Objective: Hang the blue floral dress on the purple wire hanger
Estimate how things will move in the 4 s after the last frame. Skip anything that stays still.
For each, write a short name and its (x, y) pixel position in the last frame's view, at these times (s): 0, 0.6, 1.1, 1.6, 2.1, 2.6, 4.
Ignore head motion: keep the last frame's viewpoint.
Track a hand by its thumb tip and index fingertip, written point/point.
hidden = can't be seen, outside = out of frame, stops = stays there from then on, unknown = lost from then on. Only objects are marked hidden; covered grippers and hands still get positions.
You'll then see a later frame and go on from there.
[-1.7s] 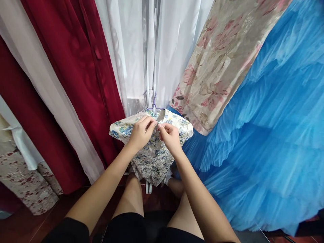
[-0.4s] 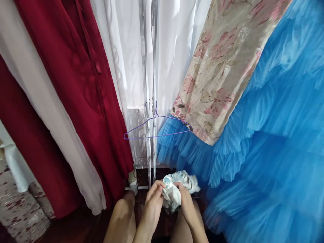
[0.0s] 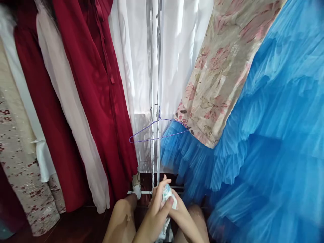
blue floral dress: (168, 201) (167, 198) (162, 197) (177, 188) (150, 157) (154, 162) (152, 161)
left hand: (169, 196)/(168, 179) (178, 206)/(180, 194) (154, 199)/(152, 183) (152, 199)/(144, 196) (127, 138)/(129, 138) (147, 131)/(144, 129) (124, 134)/(127, 135)
right hand: (163, 200)/(162, 190) (172, 199)/(168, 197) (163, 180)/(162, 175) (186, 166)/(188, 167) (165, 137)/(166, 140) (168, 146)/(167, 145) (191, 134)/(183, 141)

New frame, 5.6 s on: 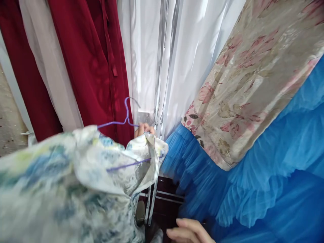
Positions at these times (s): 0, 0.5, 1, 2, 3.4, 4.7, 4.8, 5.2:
blue floral dress: hidden hidden (137, 178) (150, 182) (145, 180) (145, 174) (144, 173) (147, 168)

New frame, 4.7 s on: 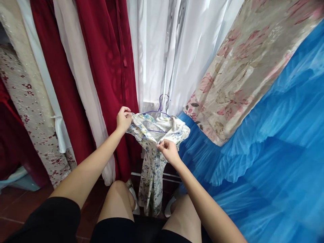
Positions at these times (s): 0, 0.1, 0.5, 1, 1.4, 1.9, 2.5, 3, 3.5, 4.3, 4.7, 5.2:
blue floral dress: (154, 147) (153, 147) (156, 142) (155, 147) (153, 149) (155, 146) (154, 171) (164, 181) (175, 195) (179, 171) (171, 152) (156, 149)
left hand: (131, 115)/(130, 112) (127, 118)/(126, 114) (139, 111)/(141, 108) (132, 124)/(137, 127) (132, 123)/(133, 118) (135, 132)/(134, 128) (157, 152)/(157, 154) (168, 165)/(174, 165) (163, 189)/(162, 190) (161, 162)/(155, 161) (156, 152)/(153, 151) (139, 139)/(137, 141)
right hand: (157, 145)/(161, 149) (156, 147)/(160, 150) (162, 150)/(165, 154) (167, 162)/(171, 168) (162, 163)/(165, 170) (155, 159)/(159, 160) (157, 179)/(156, 175) (162, 179)/(163, 172) (181, 191)/(179, 193) (199, 159)/(203, 158) (196, 124)/(197, 125) (175, 121)/(174, 119)

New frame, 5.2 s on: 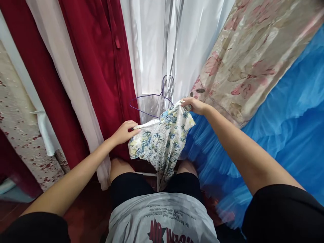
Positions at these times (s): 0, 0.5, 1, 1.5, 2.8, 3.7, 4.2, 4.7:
blue floral dress: (163, 140) (162, 139) (164, 138) (164, 143) (164, 140) (119, 164) (169, 142) (165, 141)
purple wire hanger: (159, 105) (159, 105) (162, 102) (166, 101) (161, 90) (140, 115) (189, 93) (178, 91)
left hand: (142, 130)/(140, 133) (130, 126)/(130, 129) (135, 100)/(135, 95) (154, 98)/(149, 106) (151, 93)/(144, 101) (160, 83)/(159, 107) unknown
right hand: (182, 106)/(181, 104) (180, 107)/(178, 106) (183, 109)/(181, 111) (197, 111)/(195, 111) (177, 95)/(176, 94) (184, 112)/(182, 109) (219, 106)/(217, 115) (205, 102)/(202, 107)

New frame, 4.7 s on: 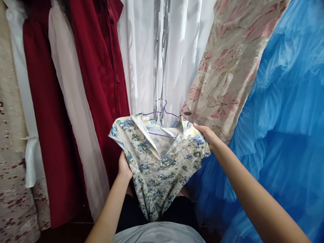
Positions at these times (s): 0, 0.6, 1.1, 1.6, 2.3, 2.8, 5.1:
blue floral dress: (158, 163) (157, 169) (157, 167) (158, 164) (156, 162) (160, 160) (176, 167)
left hand: (128, 146)/(134, 143) (146, 173)/(144, 167) (145, 173)/(143, 168) (157, 185)/(150, 176) (167, 185)/(168, 184) (169, 186)/(169, 187) (157, 159)/(159, 161)
right hand: (192, 125)/(189, 129) (171, 166)/(169, 173) (163, 177)/(165, 185) (165, 182)/(165, 189) (168, 151)/(167, 158) (168, 125)/(167, 130) (194, 164)/(195, 167)

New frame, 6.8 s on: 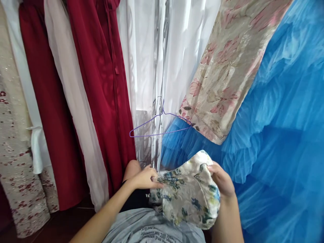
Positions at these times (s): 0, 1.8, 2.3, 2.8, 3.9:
blue floral dress: (187, 192) (163, 158) (160, 156) (162, 155) hidden
left hand: (163, 187)/(154, 185) (140, 118)/(141, 119) (146, 116)/(143, 120) unknown
right hand: (204, 165)/(202, 165) (193, 131)/(190, 133) unknown

